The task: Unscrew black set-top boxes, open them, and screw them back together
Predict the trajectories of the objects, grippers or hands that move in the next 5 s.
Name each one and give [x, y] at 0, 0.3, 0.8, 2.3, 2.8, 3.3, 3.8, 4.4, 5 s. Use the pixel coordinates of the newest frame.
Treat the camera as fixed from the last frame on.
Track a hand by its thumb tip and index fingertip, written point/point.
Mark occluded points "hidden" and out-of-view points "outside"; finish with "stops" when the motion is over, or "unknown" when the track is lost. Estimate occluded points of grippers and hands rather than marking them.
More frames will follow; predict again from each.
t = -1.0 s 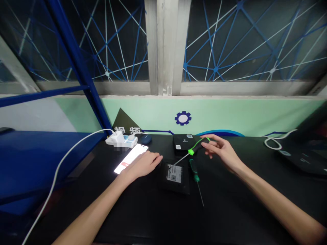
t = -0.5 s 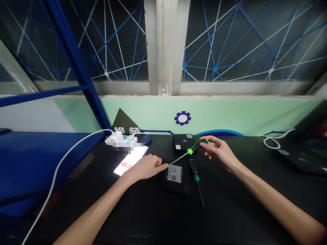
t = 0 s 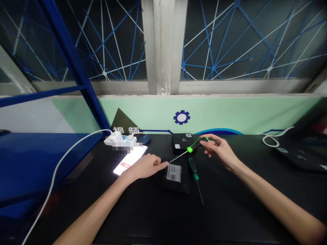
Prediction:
bright green and black screwdriver: [190, 150] [190, 150] [190, 150] [189, 148] [190, 148] [191, 148] [195, 147] [204, 144] [202, 144]
left hand: [169, 164]/[154, 170] [168, 165]/[154, 169] [170, 166]/[155, 170] [169, 166]/[156, 170] [169, 165]/[156, 170] [167, 160]/[155, 168] [167, 160]/[154, 169] [169, 162]/[164, 160] [168, 161]/[163, 159]
right hand: [201, 142]/[200, 138] [201, 142]/[200, 138] [201, 142]/[199, 139] [201, 142]/[200, 138] [202, 141]/[201, 138] [203, 141]/[203, 137] [206, 139]/[205, 135] [215, 134]/[215, 128] [214, 135]/[214, 129]

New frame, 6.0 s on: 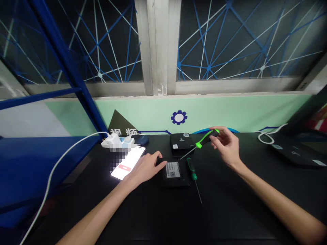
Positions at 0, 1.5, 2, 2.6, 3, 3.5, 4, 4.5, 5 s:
bright green and black screwdriver: [199, 145] [200, 144] [194, 149] [197, 150] [198, 152] [198, 153] [197, 154] [197, 153] [191, 147]
left hand: [166, 161]/[162, 160] [166, 161]/[162, 160] [166, 161]/[162, 160] [168, 164]/[162, 160] [168, 163]/[162, 159] [168, 168]/[156, 164] [169, 168]/[157, 168] [173, 184]/[180, 181] [169, 180]/[177, 183]
right hand: [210, 136]/[210, 130] [211, 134]/[211, 129] [205, 139]/[205, 133] [207, 138]/[205, 133] [207, 138]/[205, 133] [208, 141]/[206, 134] [207, 142]/[205, 135] [208, 141]/[206, 135] [203, 141]/[203, 133]

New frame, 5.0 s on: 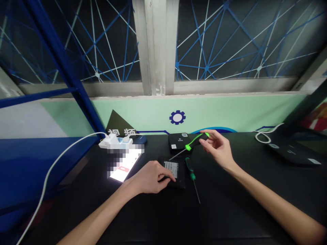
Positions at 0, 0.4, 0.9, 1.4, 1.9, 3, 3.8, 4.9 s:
bright green and black screwdriver: [189, 147] [187, 147] [188, 147] [192, 145] [191, 146] [182, 149] stops
left hand: [168, 180]/[175, 183] [163, 172]/[161, 176] [166, 168]/[165, 161] [166, 160]/[170, 160] [165, 161]/[169, 160] [162, 160]/[159, 163] stops
right hand: [201, 141]/[200, 133] [200, 142]/[199, 131] [202, 142]/[199, 128] [206, 139]/[202, 127] [204, 138]/[201, 126] [179, 154]/[175, 151] [178, 156]/[178, 157] [177, 158]/[175, 158]

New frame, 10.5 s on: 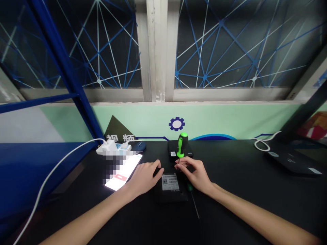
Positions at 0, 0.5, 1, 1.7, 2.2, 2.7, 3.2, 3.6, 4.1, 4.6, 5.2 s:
bright green and black screwdriver: [180, 154] [187, 153] [186, 155] [186, 156] [182, 159] [182, 159] [183, 160] [182, 159] stops
left hand: [163, 168]/[159, 171] [160, 174]/[153, 179] [160, 172]/[163, 161] [159, 170]/[159, 168] stops

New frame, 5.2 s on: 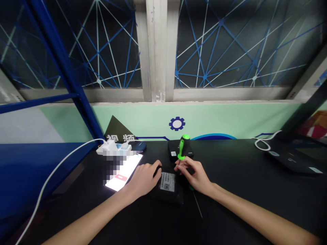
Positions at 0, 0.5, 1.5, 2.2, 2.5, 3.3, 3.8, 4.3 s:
black set-top box with large grey label: [168, 185] [168, 185] [167, 185] [168, 185] [167, 183] stops
left hand: [161, 168]/[161, 168] [161, 168]/[160, 168] [161, 168]/[161, 167] [162, 168]/[160, 168] [163, 169]/[157, 168] [158, 170]/[157, 160] [161, 170]/[157, 162] [162, 170]/[158, 163]

